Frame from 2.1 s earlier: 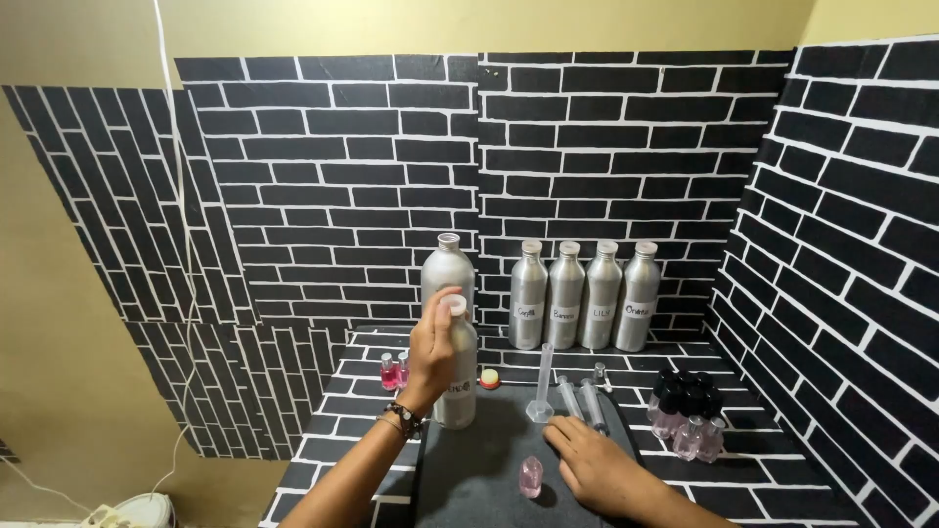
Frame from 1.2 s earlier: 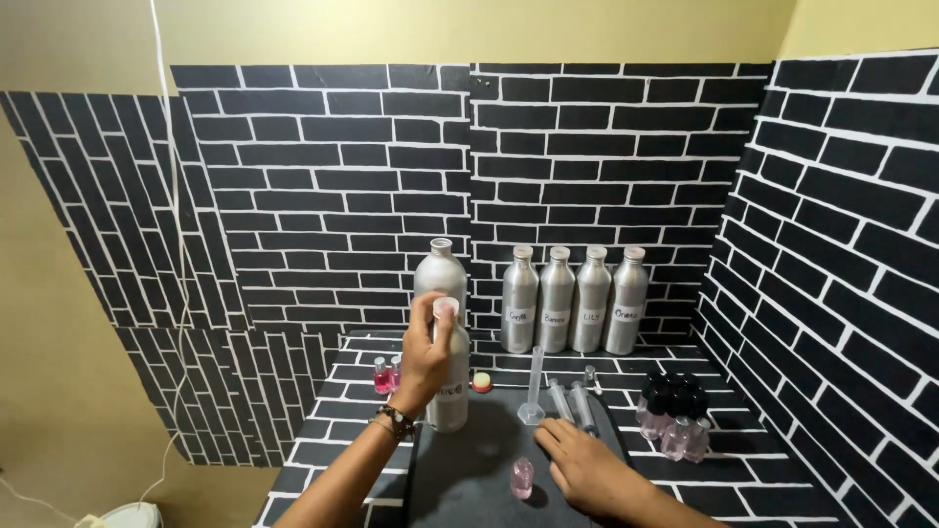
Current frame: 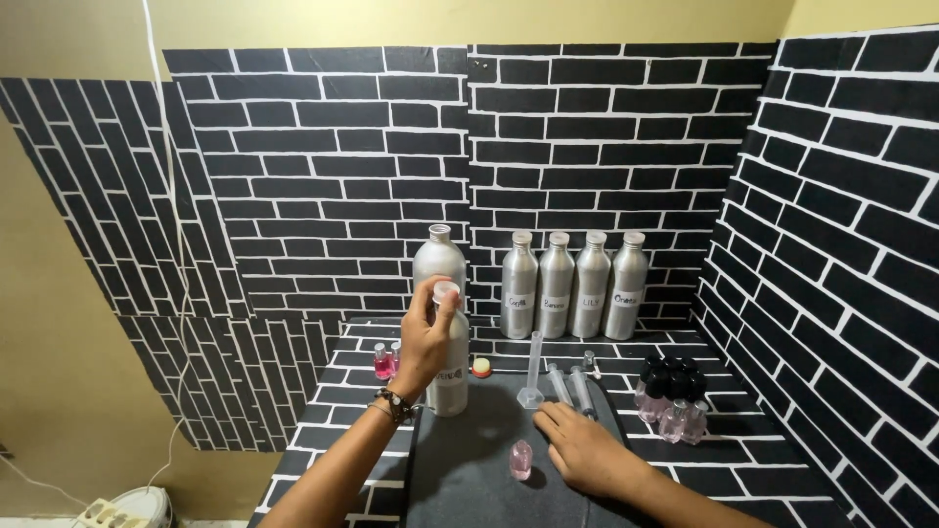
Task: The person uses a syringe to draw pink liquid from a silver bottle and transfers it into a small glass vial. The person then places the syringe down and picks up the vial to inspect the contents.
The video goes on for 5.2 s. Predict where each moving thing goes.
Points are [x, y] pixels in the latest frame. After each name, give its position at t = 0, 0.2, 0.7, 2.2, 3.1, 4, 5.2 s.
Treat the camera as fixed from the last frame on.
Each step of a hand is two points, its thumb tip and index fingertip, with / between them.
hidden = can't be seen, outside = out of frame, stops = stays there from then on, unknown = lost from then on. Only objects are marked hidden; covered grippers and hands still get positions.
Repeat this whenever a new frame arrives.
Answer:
open-necked silver bottle with handwritten label: [450, 367] [450, 367] [450, 367] [450, 367] [450, 367] [445, 347] [470, 339]
translucent white bottle cap: [446, 292] [446, 292] [458, 280] hidden [493, 394] stops
clear syringe with long flexible tube: [559, 387] [559, 387] [559, 387] [559, 387] [559, 387] [556, 372] [648, 233]
left hand: [452, 294]/[454, 286] [455, 294]/[453, 285] [474, 296]/[460, 268] [500, 396]/[506, 394] [472, 331]/[437, 266] [479, 372]/[428, 303] [491, 382]/[462, 313]
right hand: [550, 446]/[533, 418] [549, 448]/[532, 418] [555, 445]/[537, 429] [552, 446]/[535, 420] [562, 416]/[555, 424] [552, 386]/[564, 378] [689, 214]/[674, 204]

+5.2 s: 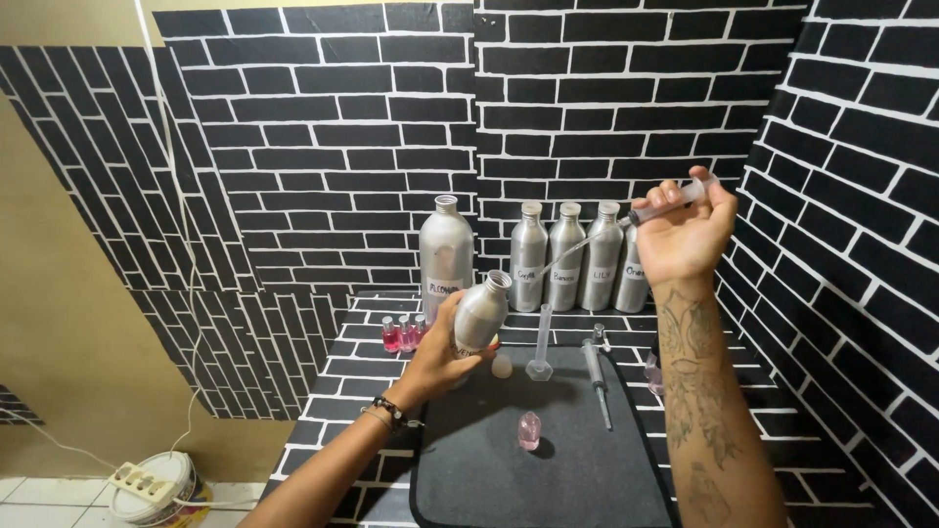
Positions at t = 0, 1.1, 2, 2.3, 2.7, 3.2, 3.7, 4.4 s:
open-necked silver bottle with handwritten label: [480, 314] [484, 316] [498, 322] stops
clear syringe with long flexible tube: [668, 202] [574, 236] [571, 250] [581, 247] [598, 246] [608, 251] [597, 250] [583, 242]
left hand: [502, 357]/[472, 288] [503, 354]/[478, 284] [506, 361]/[486, 291] stops
right hand: [713, 182]/[697, 171] [611, 206]/[590, 206] [609, 209]/[573, 232] [625, 207]/[579, 239] [661, 215]/[596, 235] [671, 211]/[621, 230] [627, 215]/[612, 214] [609, 197]/[587, 205]

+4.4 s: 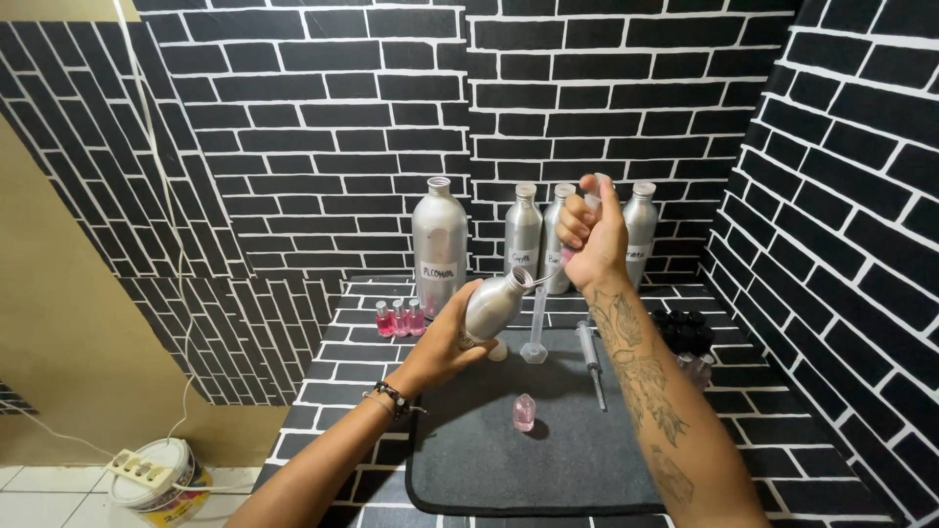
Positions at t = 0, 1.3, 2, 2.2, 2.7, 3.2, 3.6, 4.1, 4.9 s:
clear syringe with long flexible tube: [578, 223] [624, 221] [592, 216] [587, 219] [606, 216] [629, 211] [631, 219] [617, 215] [586, 220]
right hand: [605, 177]/[583, 185] [681, 186]/[642, 213] [621, 189]/[602, 175] [608, 183]/[594, 180] [634, 170]/[614, 200] [691, 178]/[640, 210] [699, 186]/[639, 205] [671, 184]/[629, 176] [602, 181]/[586, 181]

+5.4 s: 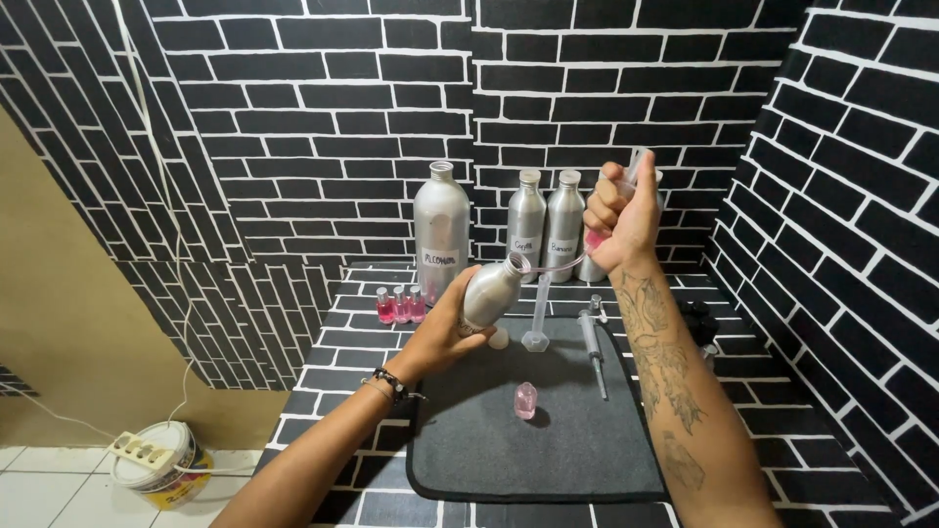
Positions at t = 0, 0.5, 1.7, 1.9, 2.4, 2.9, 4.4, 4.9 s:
clear syringe with long flexible tube: [615, 201] [627, 200] [590, 199] [586, 204] [599, 205] [629, 198] [596, 205] [597, 208]
right hand: [648, 155]/[613, 174] [704, 173]/[630, 184] [643, 166]/[600, 156] [608, 170]/[589, 167] [625, 160]/[591, 165] [679, 159]/[630, 195] [614, 167]/[600, 166] [613, 159]/[588, 171]

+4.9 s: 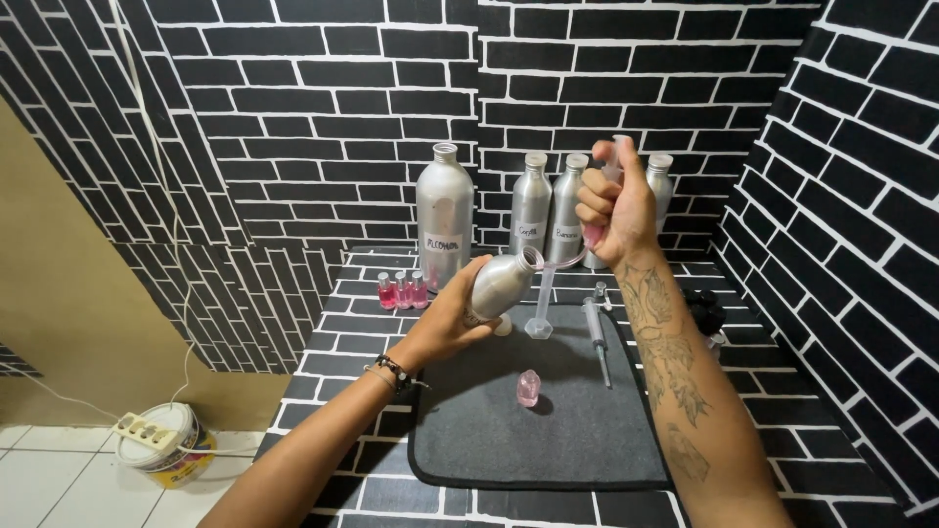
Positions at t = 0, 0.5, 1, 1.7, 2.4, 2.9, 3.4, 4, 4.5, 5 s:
open-necked silver bottle with handwritten label: [500, 285] [495, 281] [494, 282] [495, 282] [496, 281] [495, 281] [493, 281] [493, 281] [487, 279] [478, 277]
clear syringe with long flexible tube: [606, 192] [655, 175] [659, 180] [606, 178] [623, 181] [631, 171] [638, 173] [631, 167] [658, 164] [709, 160]
left hand: [502, 326]/[490, 253] [503, 323]/[488, 248] [503, 321]/[486, 246] [503, 322]/[488, 247] [503, 325]/[490, 249] [501, 324]/[486, 248] [503, 322]/[485, 246] [501, 321]/[485, 245] [501, 318]/[481, 244] [486, 318]/[467, 249]
right hand: [624, 141]/[597, 153] [716, 139]/[662, 167] [729, 147]/[660, 120] [639, 140]/[618, 135] [659, 135]/[630, 149] [703, 147]/[636, 144] [694, 138]/[647, 159] [708, 144]/[639, 147] [731, 140]/[668, 141] [782, 148]/[729, 144]

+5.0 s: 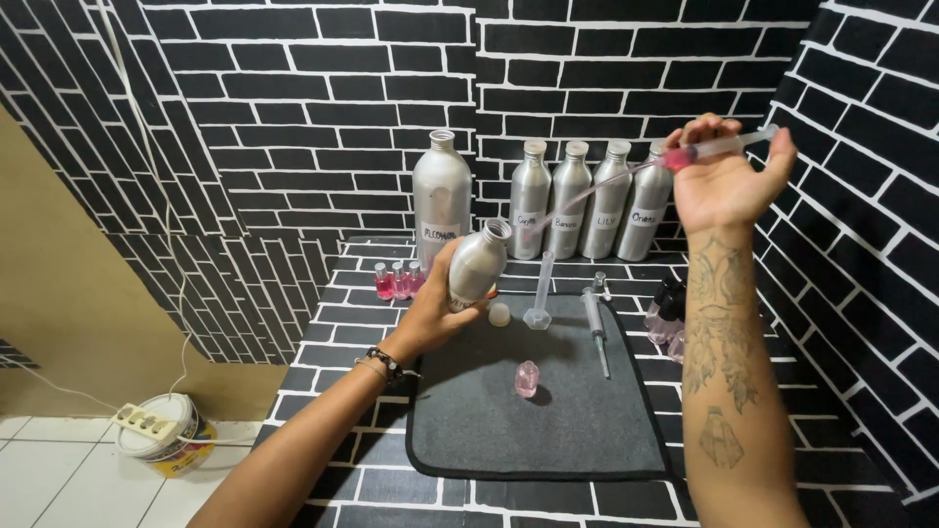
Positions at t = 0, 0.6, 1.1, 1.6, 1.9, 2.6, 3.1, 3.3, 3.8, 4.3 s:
open-necked silver bottle with handwritten label: [477, 267] [456, 266] stops
clear syringe with long flexible tube: [714, 147] [750, 152] [742, 151] [734, 150] [726, 152] [721, 152] [716, 153] [717, 153] [716, 153] [678, 164]
left hand: [485, 308]/[466, 239] [477, 294]/[443, 231] [475, 290]/[430, 231] [479, 294]/[430, 230] [476, 291]/[430, 230] [496, 319]/[504, 299] [532, 349]/[545, 322] [534, 356]/[548, 319] [530, 357]/[546, 324] [531, 358]/[545, 328]
right hand: [789, 134]/[735, 130] [825, 138]/[773, 137] [815, 134]/[764, 136] [799, 132]/[753, 139] [787, 132]/[742, 140] [775, 128]/[733, 140] [765, 127]/[726, 140] [767, 126]/[729, 141] [805, 132]/[728, 144] [751, 128]/[687, 159]

